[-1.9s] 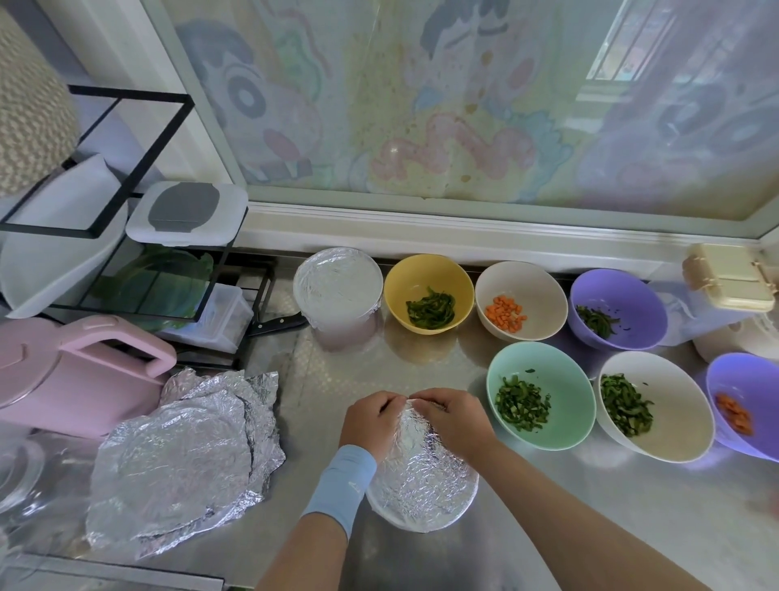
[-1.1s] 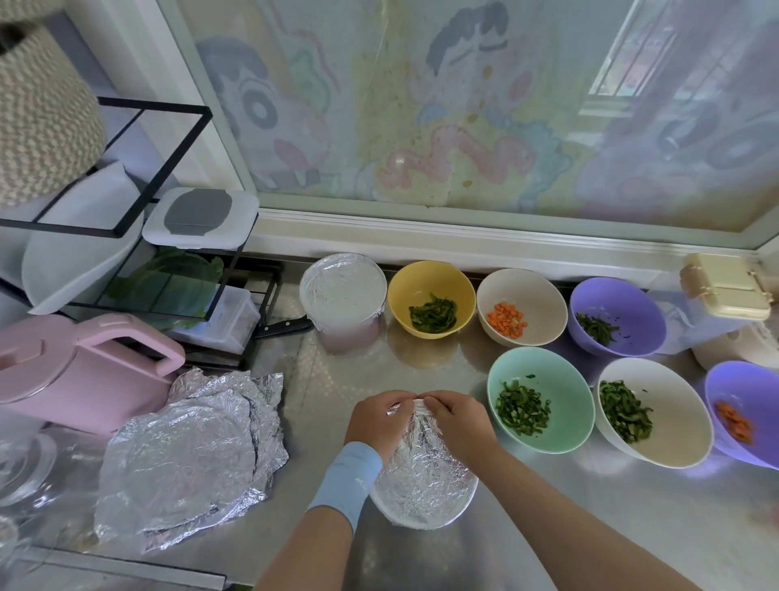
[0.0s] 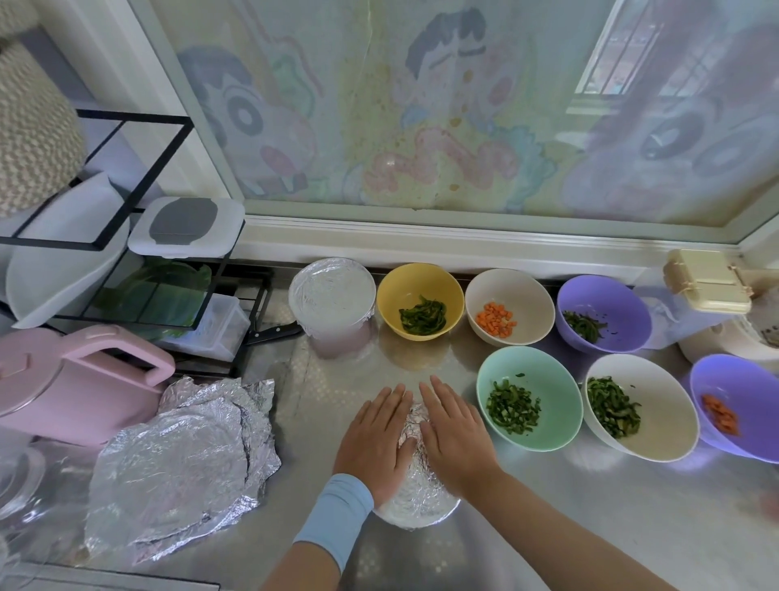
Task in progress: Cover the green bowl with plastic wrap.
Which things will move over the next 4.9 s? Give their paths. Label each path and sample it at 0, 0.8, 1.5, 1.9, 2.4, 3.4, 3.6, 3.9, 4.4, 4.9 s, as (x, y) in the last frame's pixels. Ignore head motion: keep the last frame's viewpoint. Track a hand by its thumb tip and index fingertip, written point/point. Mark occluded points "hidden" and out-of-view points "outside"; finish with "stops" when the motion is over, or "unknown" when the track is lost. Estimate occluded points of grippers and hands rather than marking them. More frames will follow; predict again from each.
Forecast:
foil-covered green bowl: (413, 467) (420, 465) (406, 456) (401, 457) (400, 454) (390, 463) (386, 466) (384, 467) (385, 467) (387, 461)
left hand: (409, 431)/(407, 390) (436, 514)/(413, 398) (399, 422)/(364, 382) (415, 420)/(411, 389) (389, 407)/(385, 385) (375, 400)/(390, 397) (364, 412)/(374, 402) (385, 403)/(397, 399) (356, 408)/(369, 395) (341, 414)/(350, 414)
right hand: (423, 420)/(422, 383) (435, 528)/(422, 399) (443, 463)/(435, 379) (426, 440)/(426, 385) (421, 426)/(426, 393) (439, 423)/(421, 413) (428, 414)/(409, 410) (429, 429)/(423, 413) (428, 420)/(432, 402) (431, 407)/(436, 409)

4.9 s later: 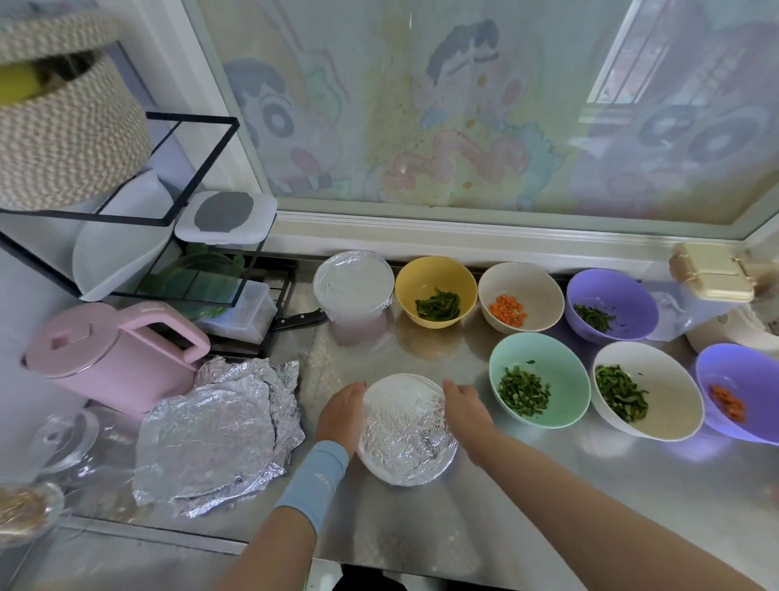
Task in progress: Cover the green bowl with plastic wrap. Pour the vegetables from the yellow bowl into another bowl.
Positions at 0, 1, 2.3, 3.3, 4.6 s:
foil-covered green bowl: (405, 429) (334, 360) (328, 357) (336, 366) (408, 373)
yellow bowl of greens: (436, 292) (436, 292) (431, 391) (443, 470) (443, 470)
left hand: (363, 387)/(370, 390) (311, 327)/(310, 334) (411, 332)/(395, 337) (299, 340)/(298, 346) (314, 314)/(314, 294)
right hand: (446, 384)/(450, 388) (376, 347)/(380, 348) (470, 374)/(468, 356) (372, 361)/(382, 338) (389, 300)/(406, 286)

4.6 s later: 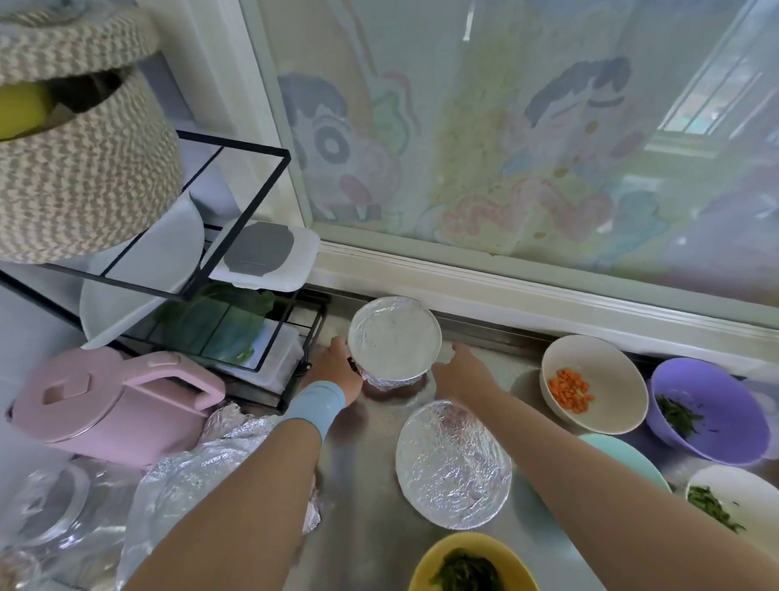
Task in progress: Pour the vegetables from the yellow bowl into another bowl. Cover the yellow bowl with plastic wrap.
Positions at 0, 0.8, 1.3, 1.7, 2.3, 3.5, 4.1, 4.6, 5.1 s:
foil-covered green bowl: (454, 463) (454, 463) (454, 463) (450, 461) (446, 359) (439, 351) stops
foil-covered pink bowl: (394, 341) (358, 332) (345, 330) stops
yellow bowl of greens: (472, 570) (472, 570) (472, 570) (472, 570) (472, 570) (450, 527) (449, 497) (435, 523) (435, 523)
aluminum foil sheet: (189, 494) (189, 494) (189, 494) (189, 494) (189, 494) (189, 494) (189, 494) (257, 490) (249, 504)
left hand: (347, 373)/(348, 347) (328, 361)/(326, 360) (355, 382)/(355, 386) (403, 417)/(411, 426) (407, 364)/(412, 365) (433, 477)/(421, 486) (397, 445)/(381, 418) (219, 501)/(224, 472) (196, 516)/(204, 478)
right hand: (436, 369)/(455, 348) (394, 357)/(391, 341) (419, 368)/(414, 352) (490, 432)/(495, 455) (485, 364)/(487, 350) (492, 485)/(467, 464) (452, 449)/(441, 419) (276, 498)/(280, 469) (251, 506)/(290, 461)

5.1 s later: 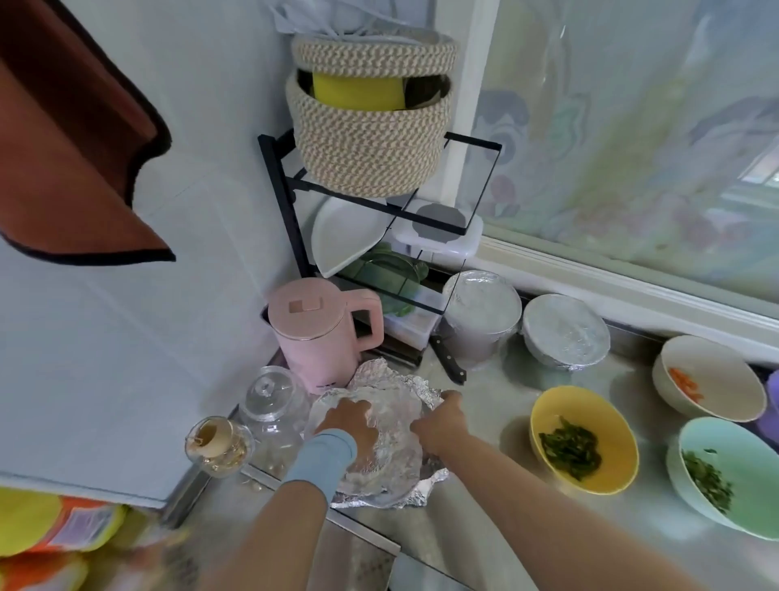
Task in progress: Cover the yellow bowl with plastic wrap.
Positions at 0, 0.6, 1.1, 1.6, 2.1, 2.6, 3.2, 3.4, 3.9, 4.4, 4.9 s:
aluminum foil sheet: (381, 441) (424, 422) (569, 426) (567, 435) (570, 449) (566, 457) (563, 455) (563, 455) (556, 462) (554, 470) (561, 473)
left hand: (373, 426)/(369, 402) (413, 380)/(411, 358) (548, 395)/(542, 360) (570, 429)/(542, 378) (562, 416)/(569, 372) (586, 421)/(575, 383) (598, 473)/(572, 407) (583, 444)/(562, 405) (593, 407)/(600, 389) (566, 400)/(565, 422) (572, 404)/(588, 407)
right hand: (416, 426)/(440, 400) (467, 382)/(476, 394) (648, 405)/(650, 424) (646, 420)/(640, 429) (648, 438)/(639, 439) (608, 429)/(609, 401) (614, 427)/(623, 397) (612, 444)/(620, 416) (609, 436)/(621, 409) (609, 429)/(610, 404) (636, 442)/(617, 438)

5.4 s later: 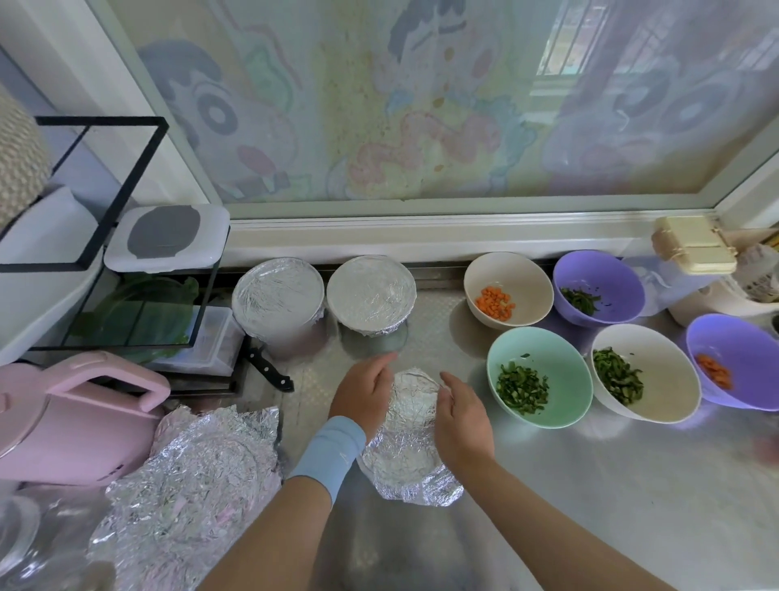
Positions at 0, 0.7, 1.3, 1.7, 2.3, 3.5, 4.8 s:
aluminum foil sheet: (407, 435) (409, 435) (410, 437) (406, 441) (415, 452) (413, 460) (408, 473)
left hand: (385, 366)/(397, 354) (368, 383)/(378, 391) (367, 385)/(382, 387) (387, 381)/(402, 376) (398, 395)/(416, 386) (395, 387)/(408, 395) (373, 407)/(395, 403)
right hand: (445, 388)/(441, 372) (455, 389)/(445, 377) (450, 384)/(423, 390) (441, 420)/(452, 399) (444, 401)/(434, 386) (458, 404)/(440, 398) (459, 430)/(449, 411)

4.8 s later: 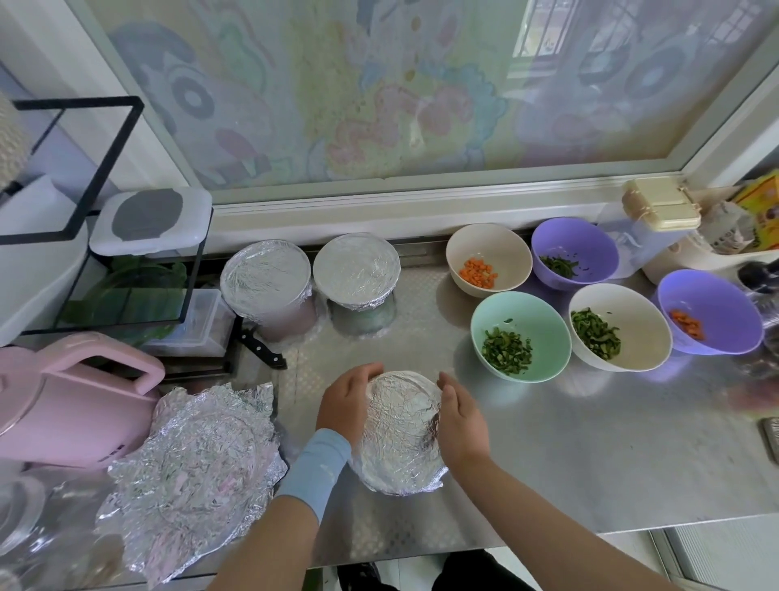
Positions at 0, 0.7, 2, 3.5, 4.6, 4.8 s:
left hand: (363, 372)/(384, 368) (363, 379)/(376, 365) (340, 410)/(343, 387) (368, 381)/(379, 383) (383, 386)/(404, 376) (394, 376)/(402, 377)
right hand: (446, 388)/(436, 374) (442, 392)/(440, 371) (405, 382)/(394, 367) (407, 370)/(399, 365) (414, 378)/(406, 377) (412, 376)/(406, 378)

